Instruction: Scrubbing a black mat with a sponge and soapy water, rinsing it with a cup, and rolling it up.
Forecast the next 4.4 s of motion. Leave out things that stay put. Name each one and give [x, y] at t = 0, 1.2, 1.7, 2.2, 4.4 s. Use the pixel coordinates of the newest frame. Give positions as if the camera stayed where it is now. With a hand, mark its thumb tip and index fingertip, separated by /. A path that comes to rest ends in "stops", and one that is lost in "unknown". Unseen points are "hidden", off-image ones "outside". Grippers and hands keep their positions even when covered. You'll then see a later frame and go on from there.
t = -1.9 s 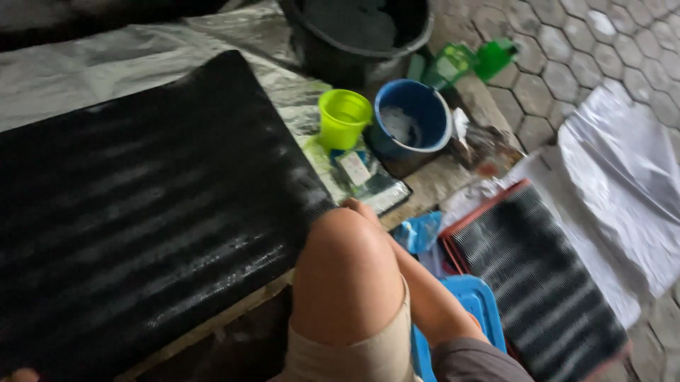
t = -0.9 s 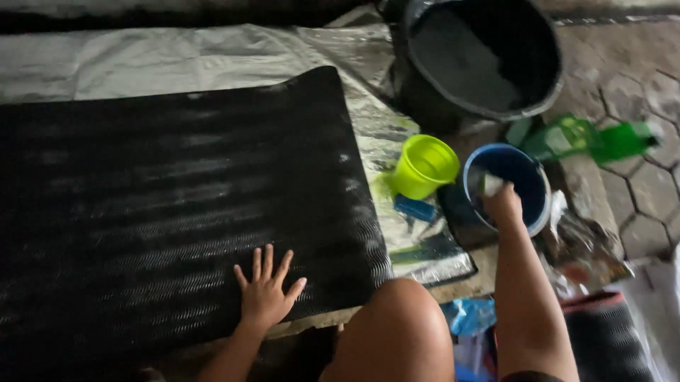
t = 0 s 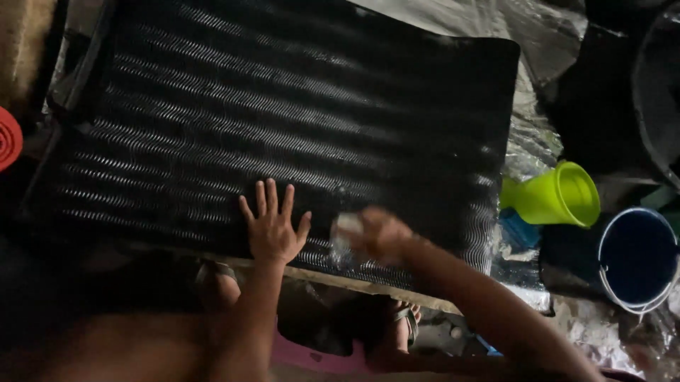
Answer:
white and green scrubbing sponge: [347, 230] [377, 250] [320, 265] [407, 253] [332, 116]
left hand: [310, 212]/[291, 186] [294, 216]/[282, 192] [292, 215]/[280, 190] [303, 213]/[285, 192] [351, 216]/[336, 185]
right hand: [364, 249]/[347, 227] [355, 267]/[375, 245] [312, 276]/[325, 257] [393, 251]/[401, 257] [363, 109]/[361, 104]

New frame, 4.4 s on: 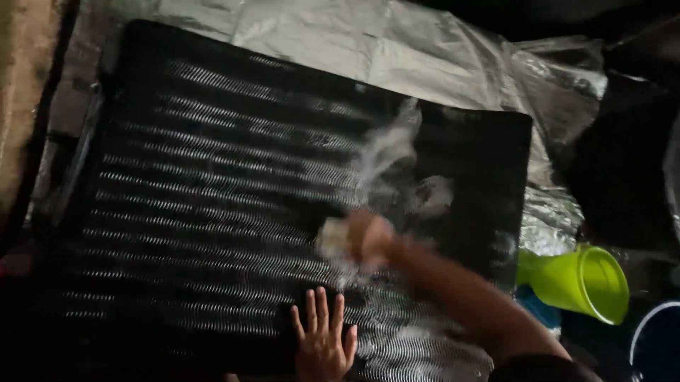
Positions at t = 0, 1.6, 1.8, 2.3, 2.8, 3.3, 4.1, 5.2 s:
white and green scrubbing sponge: [335, 238] [440, 141] [400, 282] [421, 235] [415, 310] [449, 361] [357, 365] [332, 279]
left hand: [357, 327]/[341, 294] [354, 330]/[340, 300] [356, 329]/[343, 298] [352, 339]/[340, 309] [344, 337]/[333, 313] [273, 327]/[260, 306] [270, 325]/[259, 304] [295, 317]/[269, 295]
right hand: [369, 228]/[366, 223] [431, 162]/[429, 139] [429, 264]/[430, 271] [420, 259]/[412, 232] [396, 314]/[405, 303] [417, 358]/[447, 347] [339, 368]/[360, 353] [332, 287]/[321, 268]

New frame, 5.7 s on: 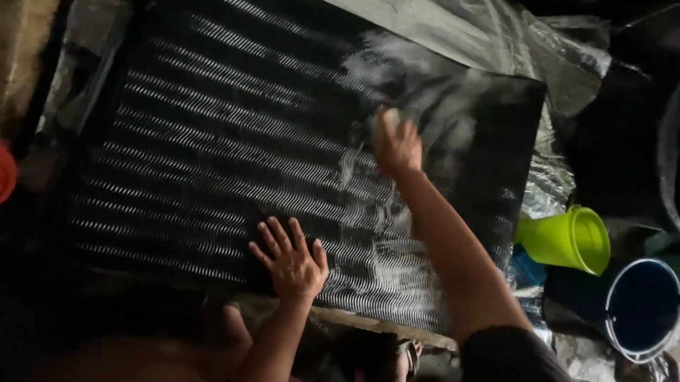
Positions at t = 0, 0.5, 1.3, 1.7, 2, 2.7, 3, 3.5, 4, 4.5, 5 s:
white and green scrubbing sponge: [387, 121] [434, 129] [463, 215] [482, 225] [502, 175] [497, 307] [665, 322] [614, 283] [481, 245] [519, 116] [501, 130]
left hand: [317, 243]/[294, 221] [315, 243]/[290, 220] [321, 246]/[295, 225] [324, 247]/[300, 223] [324, 246]/[301, 224] [324, 255]/[302, 231] [382, 329]/[404, 295] [391, 295]/[387, 254] [446, 246]/[445, 203] [445, 241]/[447, 199] [444, 241]/[446, 196]
right hand: [374, 140]/[383, 117] [420, 150]/[433, 130] [453, 233]/[457, 203] [465, 234]/[482, 210] [487, 180]/[506, 162] [499, 316]/[514, 290] [645, 324]/outside [606, 298]/[605, 293] [474, 262]/[476, 240] [503, 131]/[523, 110] [497, 146]/[500, 124]

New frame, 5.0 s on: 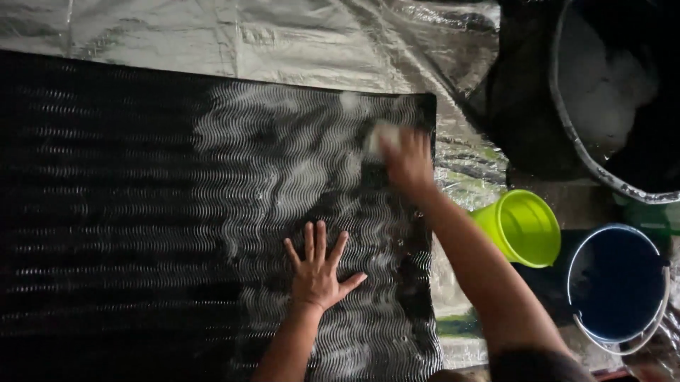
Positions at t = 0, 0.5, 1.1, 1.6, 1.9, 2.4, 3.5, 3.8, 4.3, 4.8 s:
white and green scrubbing sponge: [382, 139] [362, 225] [277, 110] [420, 196] [422, 133] [411, 272] [380, 111] [333, 202] [420, 311] [408, 312]
left hand: [365, 278]/[345, 232] [365, 278]/[345, 233] [362, 276]/[343, 233] [365, 276]/[343, 230] [365, 274]/[344, 229] [364, 273]/[341, 229] [366, 269]/[340, 224] [366, 270]/[333, 226] [367, 277]/[335, 231] [361, 379]/[340, 314]
right hand: [386, 156]/[378, 133] [375, 234]/[354, 222] [294, 128]/[277, 98] [420, 205]/[419, 176] [417, 144]/[424, 121] [418, 269]/[403, 250] [367, 129]/[372, 106] [339, 189]/[341, 166] [421, 324]/[418, 291] [400, 335]/[404, 303]

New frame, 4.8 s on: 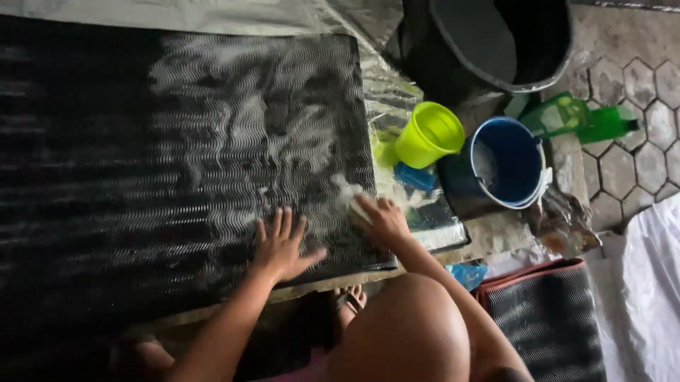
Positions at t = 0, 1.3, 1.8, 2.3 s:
white and green scrubbing sponge: [360, 206] [347, 207] [244, 258] [174, 298]
left hand: [327, 259]/[304, 220] [144, 275]/[116, 261] [131, 272]/[107, 256] [132, 267]/[110, 256]
right hand: [356, 226]/[356, 199] [332, 192]/[341, 179] [227, 266]/[233, 240] [181, 316]/[155, 295]

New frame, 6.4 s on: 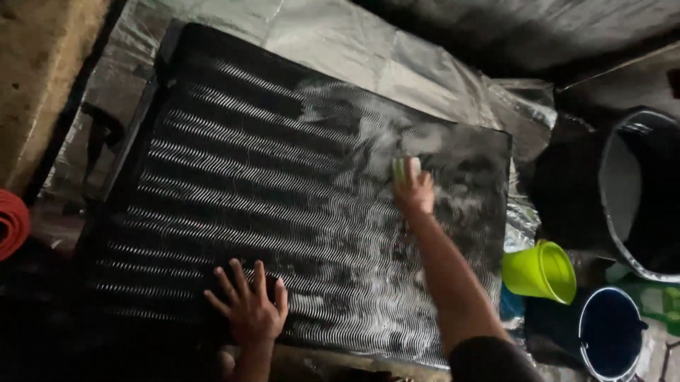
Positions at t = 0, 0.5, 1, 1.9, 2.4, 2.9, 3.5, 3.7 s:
white and green scrubbing sponge: [406, 170] [370, 292] [313, 356] [501, 343] [590, 375] outside [562, 303] [576, 300]
large black ribbed mat: [303, 207] [303, 207] [303, 207] [301, 197] [355, 231] [373, 248] [404, 237] [404, 237]
left hand: [282, 281]/[261, 262] [277, 282]/[257, 268] [277, 282]/[256, 266] [309, 349]/[309, 289] [360, 355]/[352, 302] [379, 360]/[379, 313] [385, 357]/[390, 309] [387, 358]/[389, 309]
right hand: [392, 184]/[399, 161] [369, 316]/[388, 301] [316, 362]/[327, 341] [504, 340]/[522, 332] outside/[592, 344] outside/[589, 373] [550, 307]/[566, 302] [562, 314]/[569, 303]

